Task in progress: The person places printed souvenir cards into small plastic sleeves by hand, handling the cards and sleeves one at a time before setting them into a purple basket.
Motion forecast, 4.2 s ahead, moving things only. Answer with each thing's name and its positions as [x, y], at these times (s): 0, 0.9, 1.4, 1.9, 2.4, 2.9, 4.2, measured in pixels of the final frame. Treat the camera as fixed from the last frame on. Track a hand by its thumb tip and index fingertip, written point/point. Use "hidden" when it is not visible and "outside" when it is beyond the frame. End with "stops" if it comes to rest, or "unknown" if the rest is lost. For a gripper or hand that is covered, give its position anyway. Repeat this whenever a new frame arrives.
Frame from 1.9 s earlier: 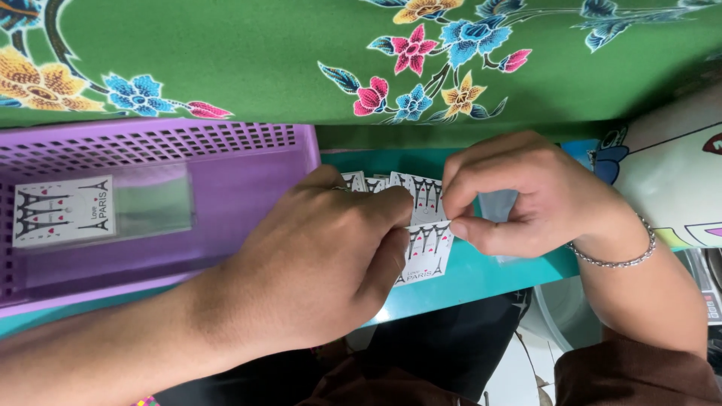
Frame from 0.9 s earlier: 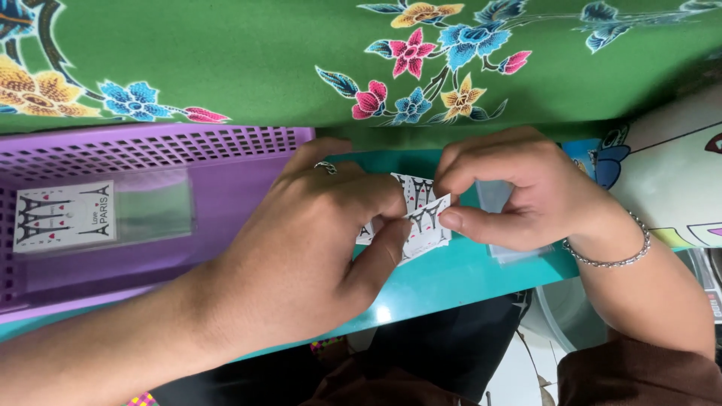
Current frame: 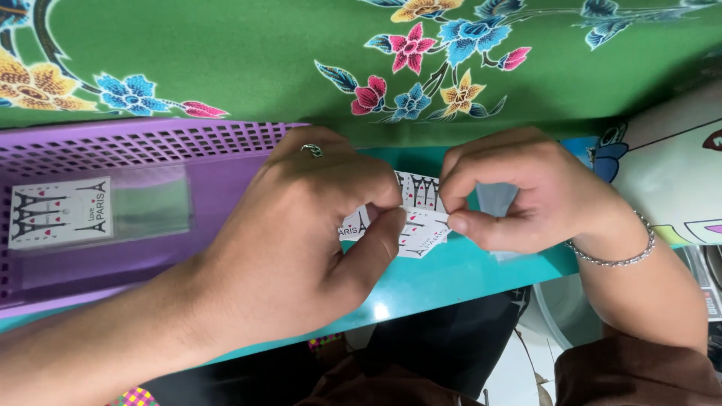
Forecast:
white Love Paris Eiffel Tower card: [420, 231] [418, 219] [414, 222] [412, 226] [404, 231] [409, 225] [420, 226]
left hand: [390, 217]/[385, 234] [407, 239]/[399, 237] [404, 233]/[397, 241] [419, 243]/[391, 242] [402, 239]/[389, 245] [399, 233]/[383, 239] [387, 232]/[386, 242]
right hand: [443, 218]/[456, 219] [443, 207]/[445, 198] [438, 221]/[439, 206] [432, 227]/[438, 214] [423, 234]/[431, 220] [421, 231]/[428, 216] [438, 215]/[442, 214]

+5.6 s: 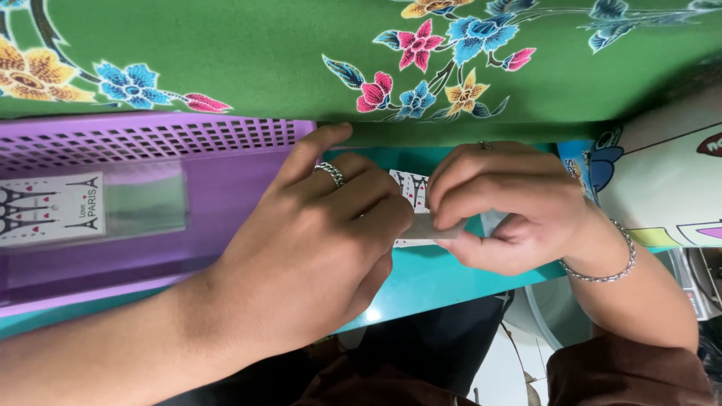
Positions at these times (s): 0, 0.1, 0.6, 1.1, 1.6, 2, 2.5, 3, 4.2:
white Love Paris Eiffel Tower card: [424, 229] [424, 237] [429, 227] [433, 221] [425, 213] [429, 218] [434, 225] [426, 211] [420, 221]
left hand: [376, 225]/[383, 228] [392, 235]/[386, 230] [401, 221]/[394, 235] [403, 229]/[388, 236] [397, 220]/[386, 227] [383, 214]/[385, 225] [379, 213]/[393, 227] [388, 231]/[381, 228] [396, 215]/[393, 226]
right hand: [435, 229]/[438, 223] [431, 234]/[435, 222] [441, 216]/[445, 215] [449, 202]/[455, 199] [439, 204]/[452, 198] [443, 210]/[449, 213] [426, 220]/[436, 212] [426, 213]/[435, 198] [448, 204]/[457, 199]

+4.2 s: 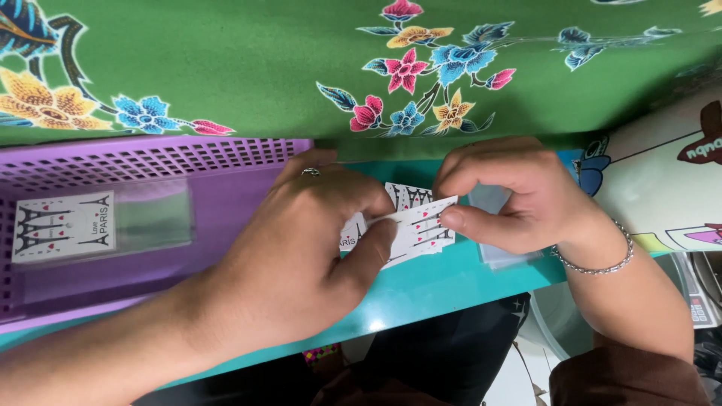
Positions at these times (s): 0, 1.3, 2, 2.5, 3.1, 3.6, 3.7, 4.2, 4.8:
white Love Paris Eiffel Tower card: [413, 231] [399, 211] [405, 232] [420, 220] [421, 214] [412, 247] [413, 250] [408, 249] [408, 238]
left hand: [389, 227]/[387, 237] [392, 225]/[396, 161] [386, 235]/[401, 168] [400, 220]/[385, 230] [394, 216]/[378, 226] [400, 233]/[393, 240] [401, 238]/[388, 252] [400, 231]/[397, 239] [397, 225]/[389, 233]
right hand: [439, 215]/[448, 210] [415, 235]/[420, 234] [418, 233]/[440, 214] [432, 226]/[450, 218] [439, 221]/[465, 213] [424, 233]/[425, 215] [425, 234]/[428, 218] [420, 232]/[424, 224] [428, 217]/[438, 216]

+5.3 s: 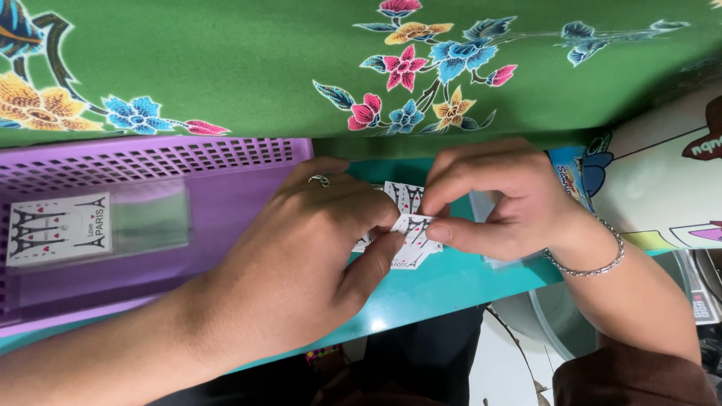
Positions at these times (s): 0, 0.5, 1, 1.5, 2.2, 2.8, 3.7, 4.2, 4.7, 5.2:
white Love Paris Eiffel Tower card: [411, 241] [412, 239] [415, 231] [425, 228] [407, 227] [418, 222] [411, 219] [407, 219] [453, 202] [480, 201]
left hand: [397, 239]/[382, 245] [398, 245]/[383, 251] [403, 231]/[392, 232] [401, 224]/[384, 230] [392, 227]/[387, 230] [386, 244]/[379, 245] [394, 227]/[361, 240] [397, 226]/[383, 230] [425, 208]/[434, 198] [429, 249]/[461, 244]
right hand: [422, 228]/[429, 216] [420, 225]/[422, 213] [435, 227]/[438, 216] [445, 210]/[455, 212] [421, 236]/[426, 222] [436, 205]/[439, 202] [431, 223]/[450, 210] [442, 210]/[447, 205] [507, 226]/[496, 208] [513, 256]/[500, 209]

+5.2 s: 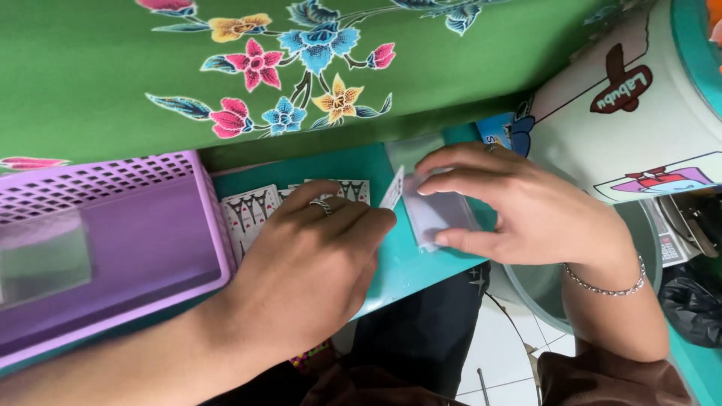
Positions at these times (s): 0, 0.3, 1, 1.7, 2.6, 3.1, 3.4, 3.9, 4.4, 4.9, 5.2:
white Love Paris Eiffel Tower card: [391, 192] [383, 189] [386, 197] [383, 187] [378, 203] [374, 211] [378, 236] [313, 254] [304, 269] [330, 246] [423, 191]
clear plastic sleeve: [430, 194] [430, 194] [430, 190] [429, 189] [424, 209] [400, 210] [393, 220] [350, 251] [344, 246] [349, 212] [326, 181]
left hand: [347, 248]/[377, 239] [369, 240]/[381, 225] [370, 218]/[380, 214] [373, 220]/[377, 219] [369, 234]/[370, 240] [366, 227]/[376, 231] [369, 244]/[371, 264] [304, 269]/[299, 285] [301, 271]/[292, 296] [312, 231]/[312, 256] [305, 232]/[294, 250]
right hand: [435, 243]/[418, 196] [431, 251]/[410, 183] [441, 241]/[427, 196] [445, 237]/[420, 205] [431, 168]/[439, 161] [409, 169]/[429, 163] [407, 179]/[418, 174] [429, 164]/[387, 166] [364, 187]/[347, 194] [364, 238]/[362, 221] [434, 209]/[436, 193]

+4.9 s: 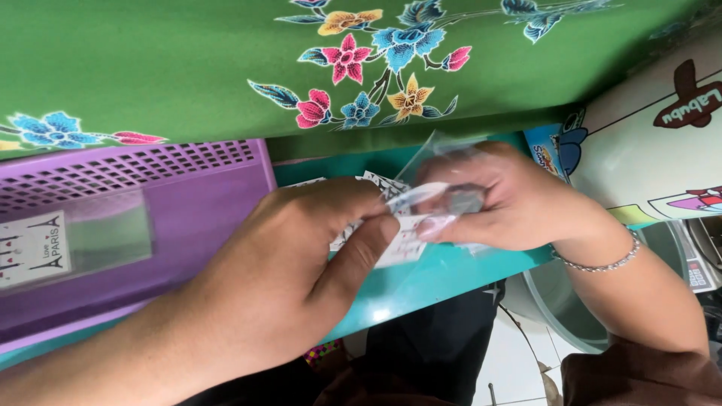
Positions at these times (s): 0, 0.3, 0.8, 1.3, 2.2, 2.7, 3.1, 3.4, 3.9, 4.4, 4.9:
white Love Paris Eiffel Tower card: [395, 240] [479, 193] [408, 230] [411, 208] [420, 190] [419, 203] [427, 194] [440, 167] [443, 159] [430, 168] [446, 174]
clear plastic sleeve: [415, 208] [399, 175] [397, 230] [370, 215] [371, 215] [375, 218] [378, 223] [383, 225] [387, 231] stops
left hand: [391, 222]/[385, 247] [374, 224]/[362, 241] [376, 252]/[369, 263] [376, 200]/[374, 219] [371, 208]/[359, 246] [380, 216]/[375, 242] [373, 214]/[366, 245] [376, 217]/[375, 238] [373, 222]/[377, 238] [373, 220]/[371, 241] [374, 222]/[363, 243]
right hand: [421, 235]/[419, 218] [490, 212]/[493, 196] [433, 226]/[440, 219] [404, 216]/[408, 208] [419, 191]/[415, 195] [414, 217]/[407, 201] [432, 193]/[420, 194] [451, 163]/[450, 160] [455, 154]/[455, 150] [438, 176]/[442, 160] [440, 186]/[448, 171]

